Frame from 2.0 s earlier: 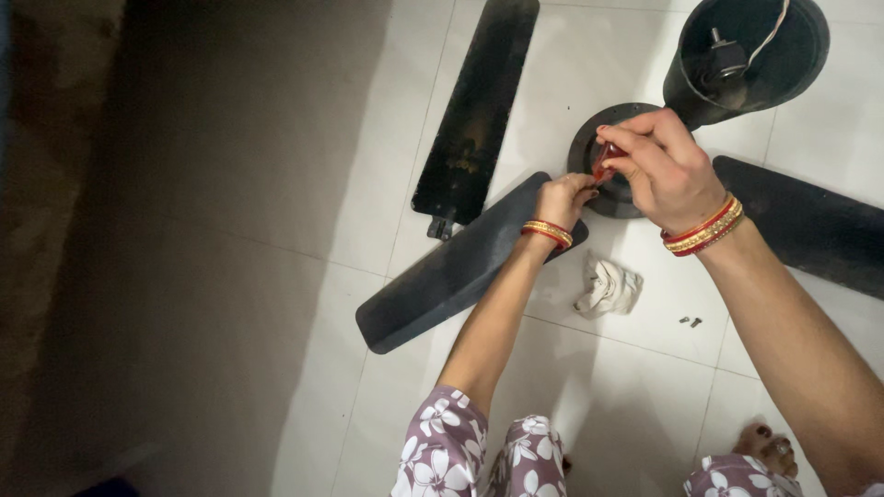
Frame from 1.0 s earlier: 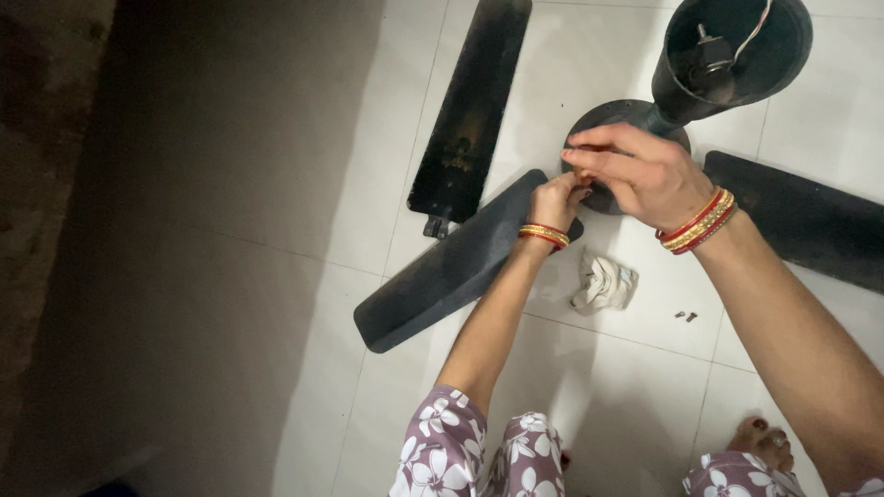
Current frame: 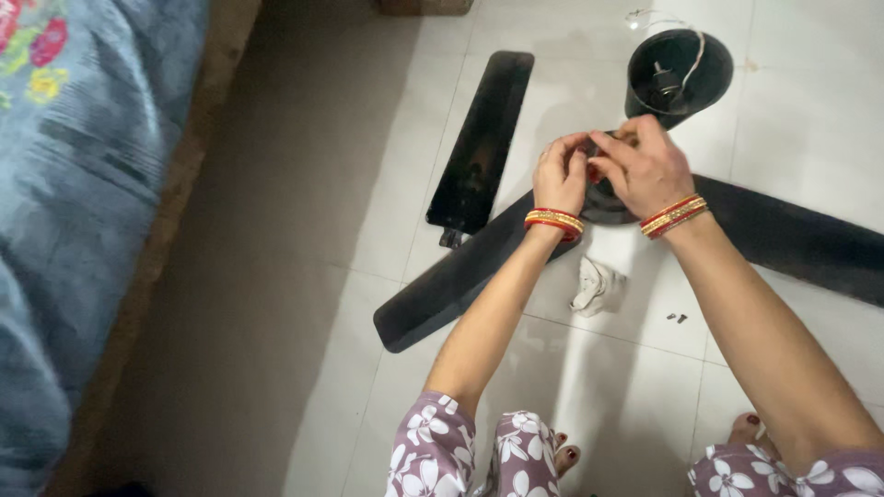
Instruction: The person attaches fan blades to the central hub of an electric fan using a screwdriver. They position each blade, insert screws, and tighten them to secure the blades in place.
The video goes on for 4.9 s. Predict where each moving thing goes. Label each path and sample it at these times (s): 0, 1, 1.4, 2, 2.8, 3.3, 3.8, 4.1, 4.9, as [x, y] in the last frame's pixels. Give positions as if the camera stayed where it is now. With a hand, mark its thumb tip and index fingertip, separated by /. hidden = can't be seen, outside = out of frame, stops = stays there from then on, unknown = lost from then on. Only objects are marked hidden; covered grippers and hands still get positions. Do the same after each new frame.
left hand: [579, 155]/[582, 137] [589, 172]/[591, 152] [594, 170]/[596, 132] [597, 176]/[582, 130] [607, 178]/[585, 125] [593, 185]/[577, 131] [598, 189]/[583, 134] [592, 188]/[580, 134] [584, 198]/[594, 156]
right hand: [600, 158]/[596, 135] [586, 166]/[602, 147] [595, 162]/[596, 134] [592, 167]/[593, 146] [605, 165]/[591, 139] [594, 171]/[578, 148] [587, 172]/[587, 155] [587, 172]/[579, 153] [591, 170]/[588, 146]

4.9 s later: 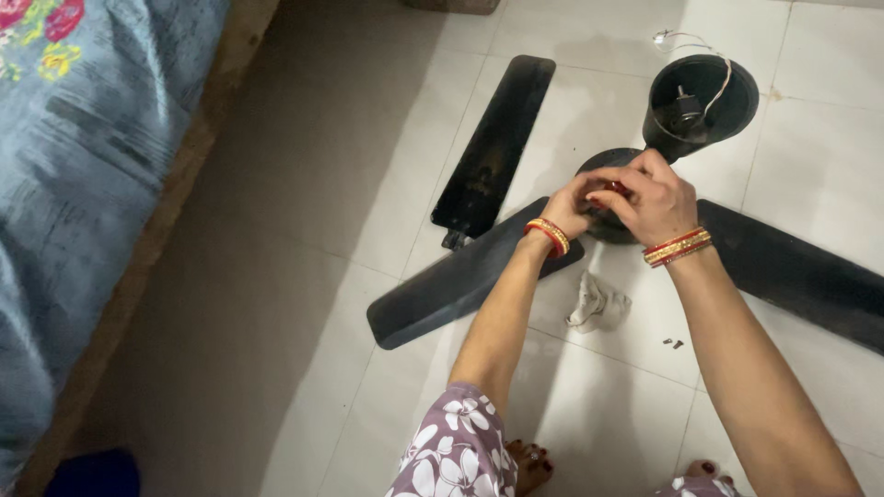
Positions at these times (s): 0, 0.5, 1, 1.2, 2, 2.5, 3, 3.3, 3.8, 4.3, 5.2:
red-handled screwdriver: [608, 193] [602, 191] [607, 190] [606, 181] [602, 174] [608, 183] [609, 183] [609, 181] [611, 182] [610, 182] [593, 180]
left hand: [590, 217]/[605, 176] [566, 219]/[564, 206] [570, 215]/[571, 204] [570, 215]/[571, 206] [570, 217]/[571, 208] [570, 216]/[572, 206] [570, 215]/[573, 205] [571, 215]/[574, 205] [570, 214]/[575, 205] [569, 215]/[575, 206] [557, 221]/[568, 196]
right hand: [600, 194]/[600, 170] [602, 198]/[597, 156] [598, 198]/[606, 160] [613, 190]/[609, 149] [612, 175]/[610, 153] [622, 186]/[621, 167] [625, 185]/[622, 166] [626, 184]/[623, 166] [628, 183]/[624, 167] [626, 185]/[621, 170] [588, 189]/[592, 162]

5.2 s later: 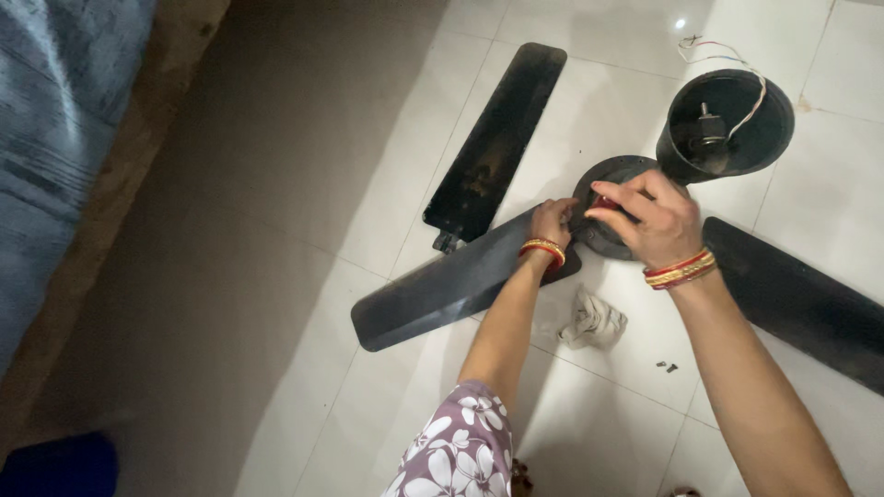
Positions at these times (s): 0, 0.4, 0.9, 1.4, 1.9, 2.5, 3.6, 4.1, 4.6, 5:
left hand: [562, 225]/[576, 200] [571, 226]/[578, 207] [578, 221]/[578, 212] [578, 219]/[581, 211] [577, 221]/[581, 213] [574, 222]/[580, 213] [575, 221]/[582, 210] [568, 216]/[576, 196] [596, 163]/[604, 148] [593, 192]/[605, 156]
right hand: [596, 212]/[602, 184] [621, 199]/[626, 175] [630, 196]/[631, 173] [629, 197]/[631, 172] [639, 193]/[607, 181] [650, 190]/[618, 177] [635, 201]/[606, 176] [600, 193]/[599, 166] [612, 191]/[599, 164] [612, 190]/[600, 156]

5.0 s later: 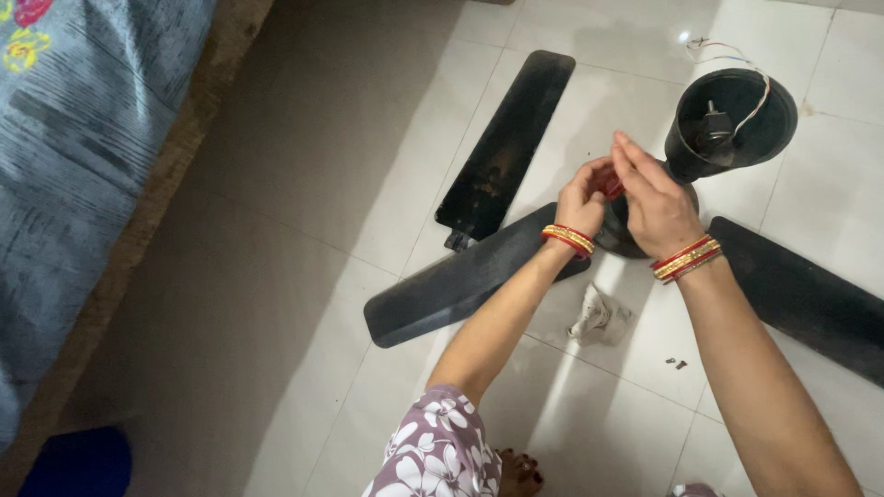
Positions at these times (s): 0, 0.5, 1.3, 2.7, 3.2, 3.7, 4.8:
left hand: [602, 193]/[615, 158] [622, 203]/[622, 169] [631, 198]/[625, 148] [631, 204]/[612, 139] [624, 205]/[618, 138] [624, 209]/[608, 143] [628, 212]/[612, 148]
right hand: [625, 183]/[614, 149] [619, 183]/[611, 162] [624, 185]/[610, 157] [626, 189]/[629, 158] [628, 193]/[624, 163] stops

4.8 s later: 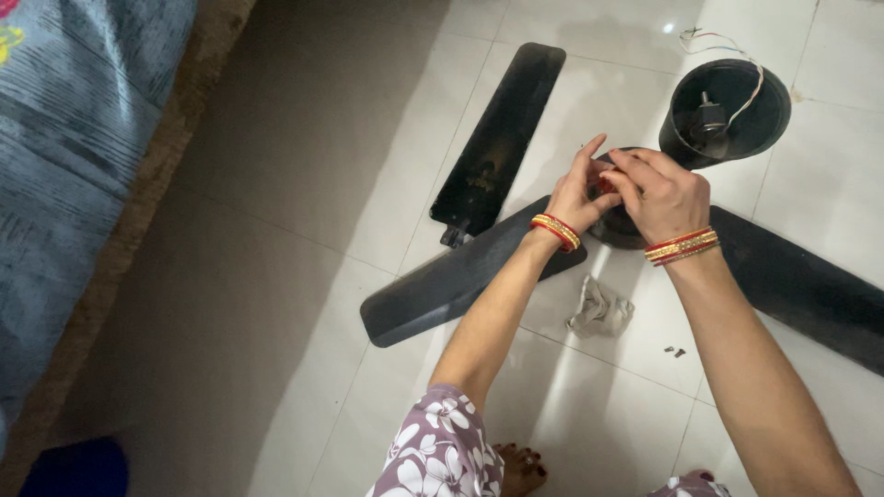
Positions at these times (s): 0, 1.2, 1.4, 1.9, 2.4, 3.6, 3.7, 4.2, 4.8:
red-handled screwdriver: [608, 185] [624, 191] [628, 196] [626, 199] [616, 199] [634, 201] [636, 200] [696, 218] [696, 263]
left hand: [619, 198]/[601, 134] [568, 256]/[578, 232] [571, 263]/[584, 231] [576, 268]/[588, 230] [575, 268]/[586, 230] [562, 263]/[577, 226] [554, 253]/[572, 222] [561, 243]/[570, 211] [628, 254]/[626, 246]
right hand: [611, 172]/[615, 154] [632, 195]/[633, 151] [639, 197]/[642, 154] [636, 200]/[637, 161] [618, 207]/[621, 160] [626, 200]/[651, 176] [628, 200]/[657, 177] [761, 192]/[771, 179] [752, 240]/[768, 240]

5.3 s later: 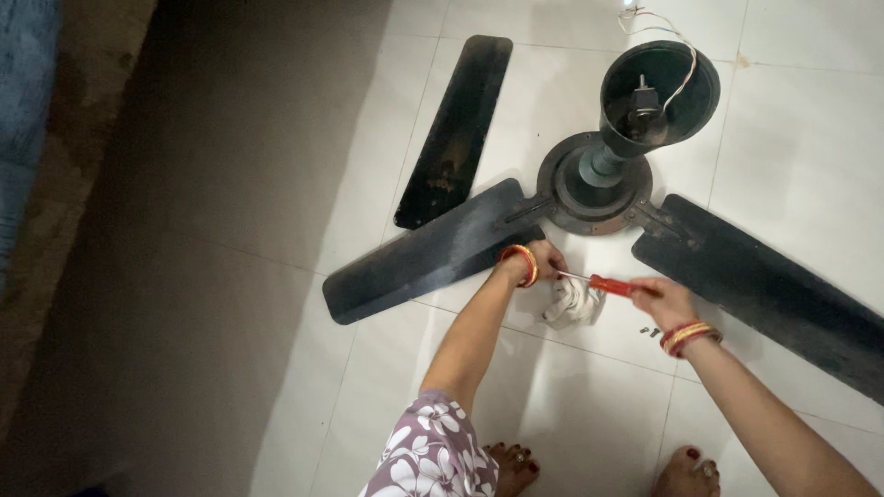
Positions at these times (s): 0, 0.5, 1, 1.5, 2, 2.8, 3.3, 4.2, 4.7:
black ceiling fan assembly: [594, 181] [594, 181] [594, 182] [592, 181] [588, 170] [591, 169] [590, 168] [587, 165] [582, 158]
crumpled white cloth: [573, 301] [573, 301] [573, 301] [573, 301] [573, 301] [585, 332] [596, 320] [594, 307] [652, 317]
left hand: [557, 277]/[564, 273] [563, 275]/[564, 266] [546, 236]/[554, 225] [525, 225]/[521, 203] [525, 230]/[533, 218] [523, 238]/[514, 218] [529, 278]/[506, 246] [547, 294]/[519, 240] [534, 294]/[508, 256]
right hand: [634, 287]/[633, 280] [635, 303]/[638, 278] [630, 269]/[623, 258] [655, 248]/[646, 239] [598, 274]/[595, 267] [580, 355]/[586, 327] [555, 331]/[574, 307] [576, 323]/[574, 301] [657, 318]/[660, 305]

